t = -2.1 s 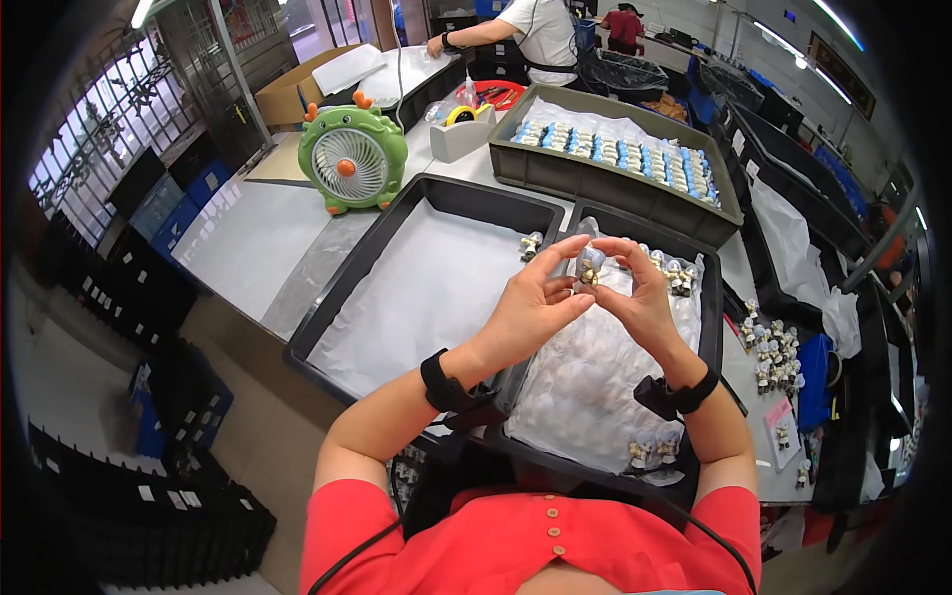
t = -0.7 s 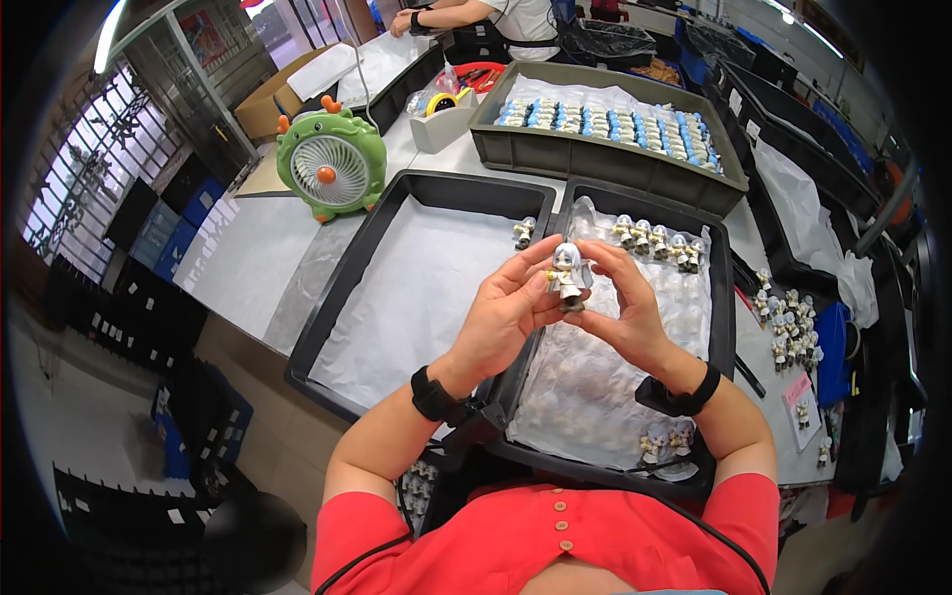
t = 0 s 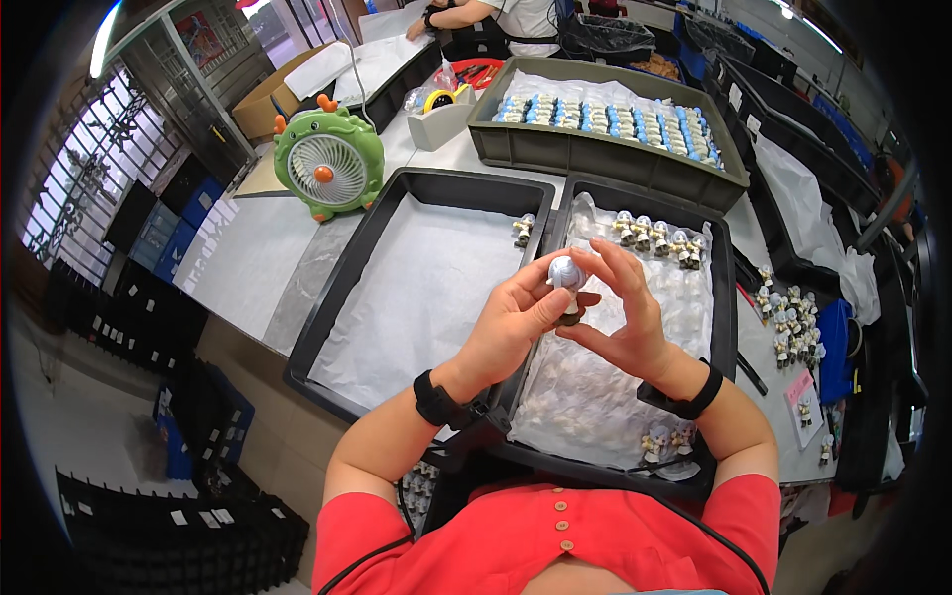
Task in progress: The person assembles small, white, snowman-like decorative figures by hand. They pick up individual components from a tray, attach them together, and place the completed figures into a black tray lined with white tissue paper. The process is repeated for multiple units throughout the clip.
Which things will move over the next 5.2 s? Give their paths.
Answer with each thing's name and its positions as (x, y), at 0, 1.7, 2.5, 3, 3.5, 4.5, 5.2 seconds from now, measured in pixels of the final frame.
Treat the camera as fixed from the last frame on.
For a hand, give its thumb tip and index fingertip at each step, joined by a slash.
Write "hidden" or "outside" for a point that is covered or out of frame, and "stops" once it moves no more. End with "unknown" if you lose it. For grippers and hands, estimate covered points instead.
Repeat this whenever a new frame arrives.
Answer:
small white figurine: (567, 287) (554, 272) (503, 214) (500, 221) (504, 229) stops
small white figurine: (625, 226) (625, 226) (625, 226) (625, 226) (622, 222) (571, 266) (563, 269)
left hand: (565, 288)/(579, 253) (534, 258)/(561, 232) (511, 219)/(501, 187) (505, 220)/(494, 207) (502, 203)/(496, 191) (579, 285)/(555, 221) (545, 269)/(545, 228)
right hand: (566, 327)/(599, 245) (575, 309)/(585, 288) (589, 273)/(594, 265) (634, 227)/(635, 225) (621, 237)/(627, 207) (569, 292)/(576, 221) (574, 305)/(575, 238)

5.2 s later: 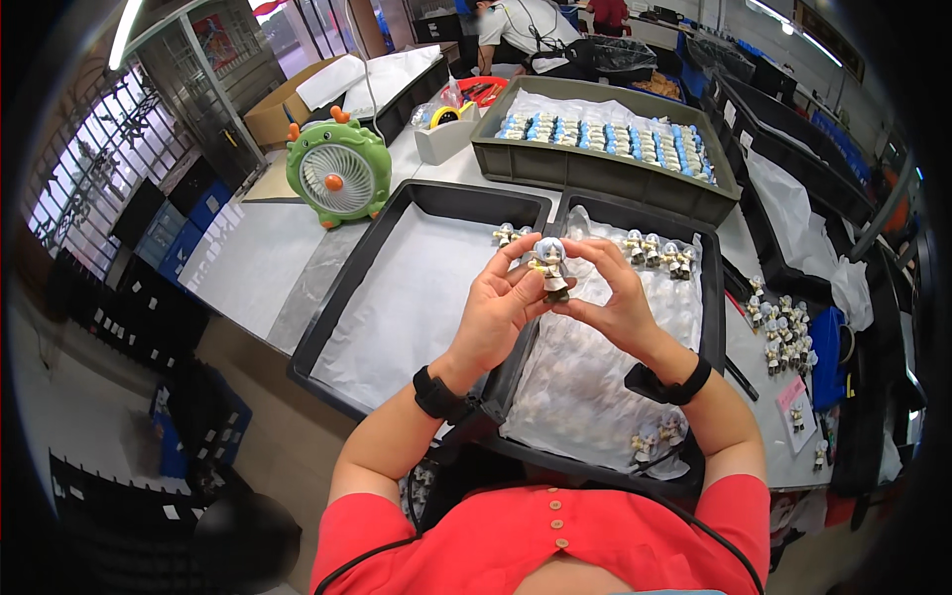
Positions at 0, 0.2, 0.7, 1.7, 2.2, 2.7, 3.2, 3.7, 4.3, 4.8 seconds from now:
small white figurine: (552, 268) (554, 270) (551, 282) (553, 287) (531, 273) (539, 273) (544, 263) (550, 277) (518, 237) (486, 234)
left hand: (537, 270)/(539, 235) (534, 271)/(541, 237) (551, 283)/(557, 250) (540, 271)/(572, 261) (520, 260)/(538, 244) (520, 261)/(547, 244) (530, 267)/(541, 232) (553, 287)/(544, 242) (523, 242)/(515, 222) (486, 237)/(475, 226)
right hand: (565, 307)/(566, 244) (563, 307)/(566, 241) (557, 317)/(562, 269) (552, 329)/(567, 257) (559, 310)/(569, 289) (560, 308)/(571, 293) (566, 299)/(575, 286) (570, 290)/(576, 276) (603, 248)/(598, 242) (649, 223)/(647, 219)

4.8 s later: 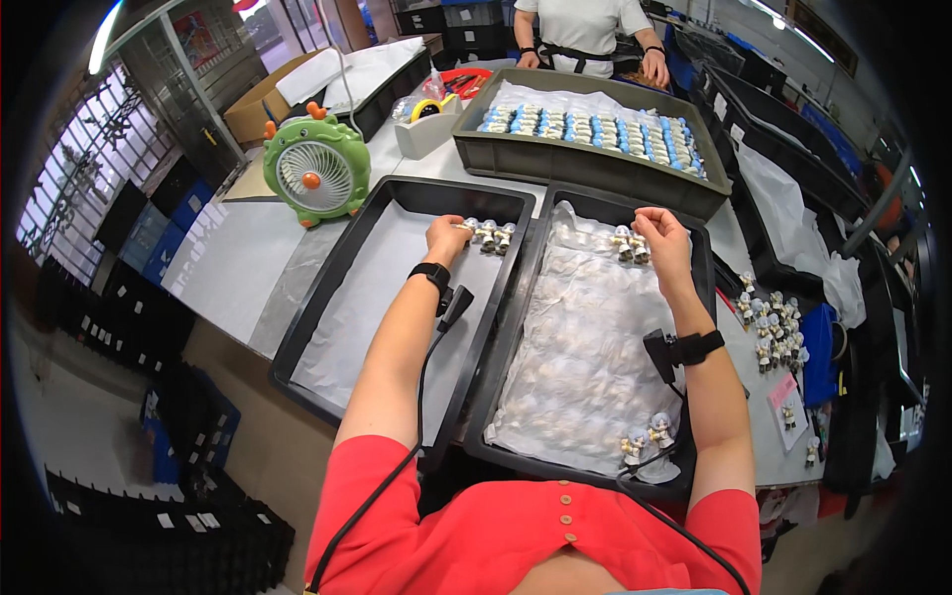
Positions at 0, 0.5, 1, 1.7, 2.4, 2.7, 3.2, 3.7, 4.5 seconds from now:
small white figurine: (622, 241) (618, 238) (555, 256) (555, 275) (547, 280) (541, 290) (538, 291) (551, 291) (548, 288)
left hand: (469, 233)/(457, 221) (477, 213)/(467, 197) (564, 286)/(549, 205) (558, 307)/(549, 240) (547, 289)/(547, 247) (540, 286)/(535, 250) (553, 308)/(531, 242) (535, 284)/(534, 242) (533, 274)/(553, 265)
right hand: (638, 218)/(636, 214) (614, 245)/(615, 222) (566, 267)/(569, 215) (571, 281)/(561, 239) (550, 318)/(553, 247) (547, 319)/(545, 257) (544, 324)/(545, 261) (549, 327)/(560, 254) (548, 321)/(560, 252)

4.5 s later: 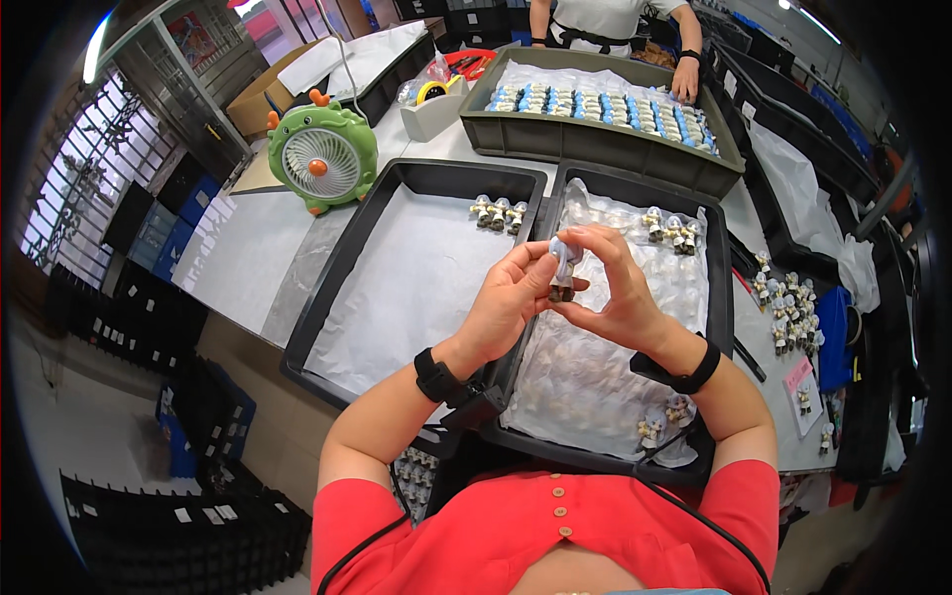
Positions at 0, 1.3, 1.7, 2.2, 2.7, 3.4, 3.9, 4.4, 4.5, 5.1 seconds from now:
small white figurine: (562, 268) (553, 256) (553, 253) (442, 187) (468, 210) stops
small white figurine: (653, 223) (653, 223) (653, 223) (653, 223) (653, 223) (603, 202) (566, 250) (560, 259) stops
left hand: (546, 254)/(566, 244) (523, 237)/(556, 240) (537, 249)/(550, 239) (450, 186)/(441, 177) (467, 210)/(462, 205) (548, 228)/(548, 198) (577, 271)/(562, 216) (574, 278)/(560, 234) (573, 278)/(561, 237) (558, 265)/(557, 227)
right hand: (563, 301)/(573, 230) (562, 297)/(575, 243) (568, 284)/(579, 259) (606, 220)/(610, 217) (658, 207)/(664, 200) (604, 216)/(607, 178) (569, 266)/(573, 220) (564, 280)/(564, 237) (563, 282)/(563, 239) (560, 305)/(566, 228)

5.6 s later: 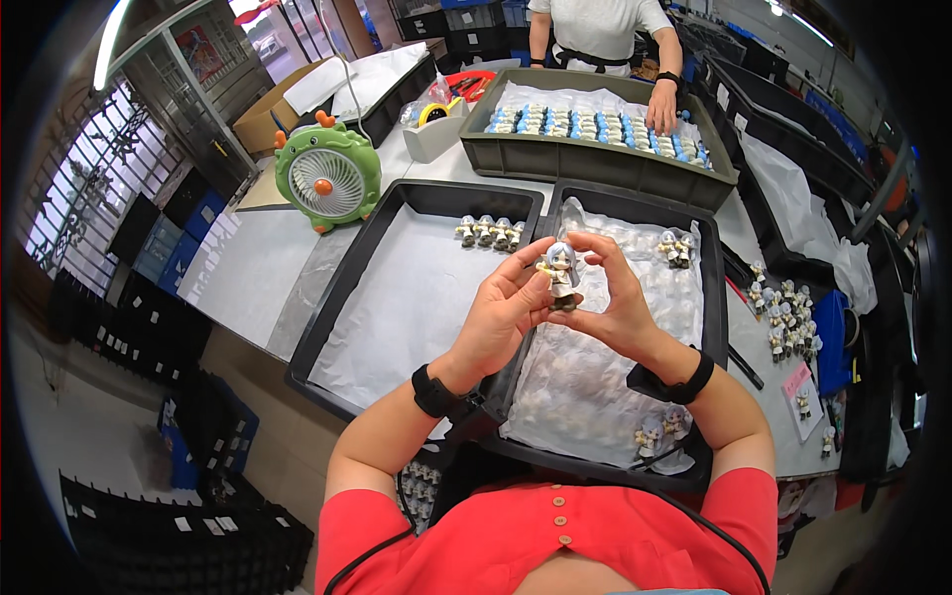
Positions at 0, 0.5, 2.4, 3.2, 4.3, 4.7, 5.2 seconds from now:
small white figurine: (561, 275) (561, 276) (553, 273) (552, 271) (541, 259) (432, 201) (456, 224)
left hand: (541, 273)/(552, 242) (537, 271)/(551, 248) (533, 262)/(560, 249) (523, 255)/(563, 258) (535, 263)/(531, 228) (442, 202)/(431, 195) (457, 223)/(448, 214)
right hand: (556, 318)/(574, 237) (557, 315)/(578, 236) (557, 316)/(561, 247) (564, 305)/(575, 254) (566, 293)/(569, 269) (616, 228)/(619, 217) (648, 213)/(650, 207)

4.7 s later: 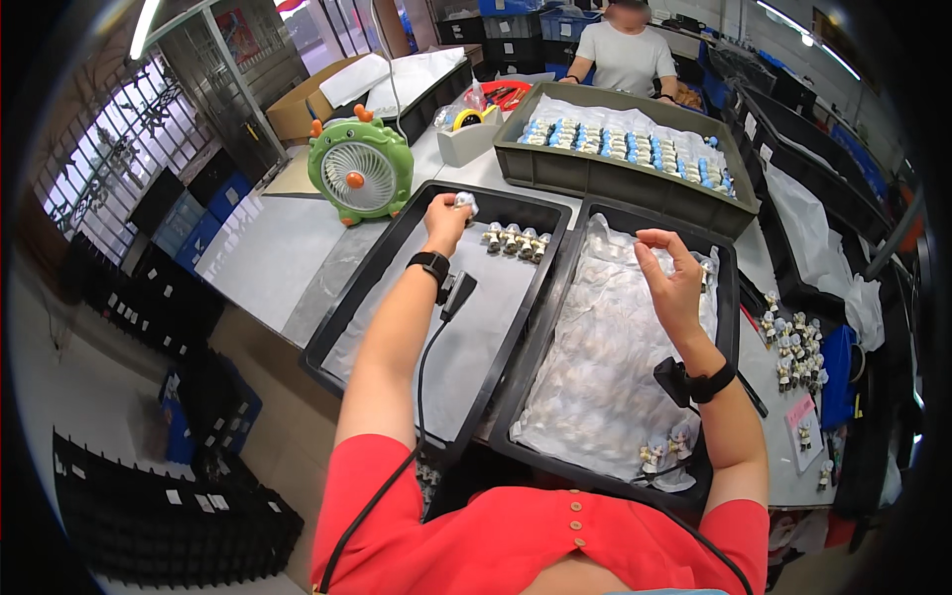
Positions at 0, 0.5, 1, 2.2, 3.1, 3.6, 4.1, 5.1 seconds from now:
small white figurine: (464, 205) (484, 231) stops
small white figurine: (686, 268) (685, 266) (684, 264) (591, 271) (576, 297) stops
left hand: (473, 208)/(464, 200) (485, 230)/(477, 220) (501, 250)/(484, 212) (581, 287)/(577, 270) (564, 294)/(574, 275) (575, 307)/(572, 263) (583, 324)/(572, 276) (561, 296)/(569, 265)
right hand: (642, 249)/(645, 238) (672, 237)/(675, 231) (686, 274)/(690, 251) (600, 280)/(599, 243) (574, 334)/(583, 264) (575, 330)/(587, 262) (565, 339)/(580, 275) (577, 335)/(594, 268)

